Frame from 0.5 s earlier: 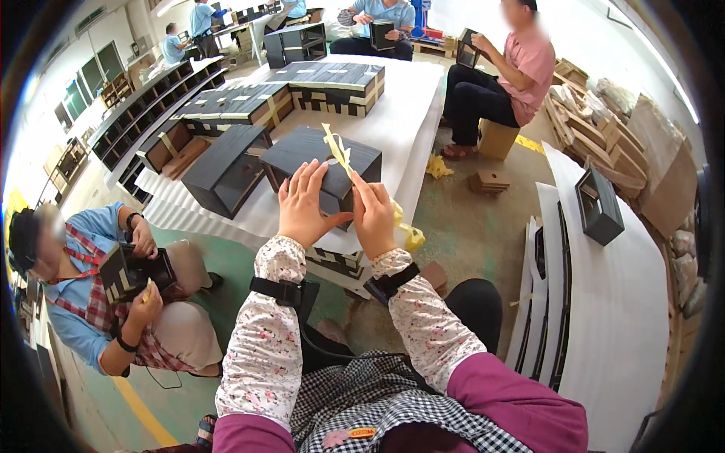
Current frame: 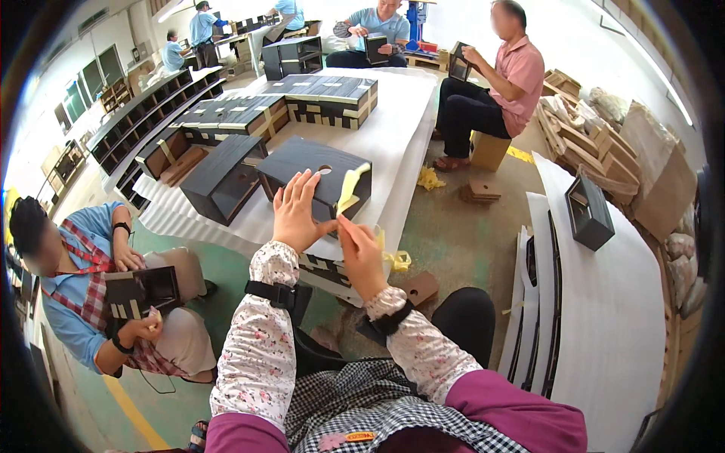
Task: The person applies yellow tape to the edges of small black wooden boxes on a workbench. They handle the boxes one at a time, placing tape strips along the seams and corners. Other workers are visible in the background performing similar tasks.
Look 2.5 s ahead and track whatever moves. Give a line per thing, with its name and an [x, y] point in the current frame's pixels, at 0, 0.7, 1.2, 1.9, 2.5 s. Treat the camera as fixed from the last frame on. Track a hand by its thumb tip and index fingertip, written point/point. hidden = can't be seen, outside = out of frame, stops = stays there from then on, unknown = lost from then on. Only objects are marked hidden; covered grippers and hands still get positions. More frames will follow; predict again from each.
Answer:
black wooden box with round hole: [315, 179] [318, 181] [317, 180] [305, 155] [296, 185]
crumpled yellow tape strip: [365, 224] [411, 253] [404, 246] [393, 258] [380, 245]
left hand: [336, 224]/[316, 176] [348, 216]/[318, 172] [359, 189]/[325, 167] [280, 175]/[278, 166] [284, 211]/[307, 203]
right hand: [344, 231]/[343, 215] [435, 203]/[415, 200] [411, 215]/[404, 221] [401, 218]/[393, 225] [386, 215]/[381, 223]

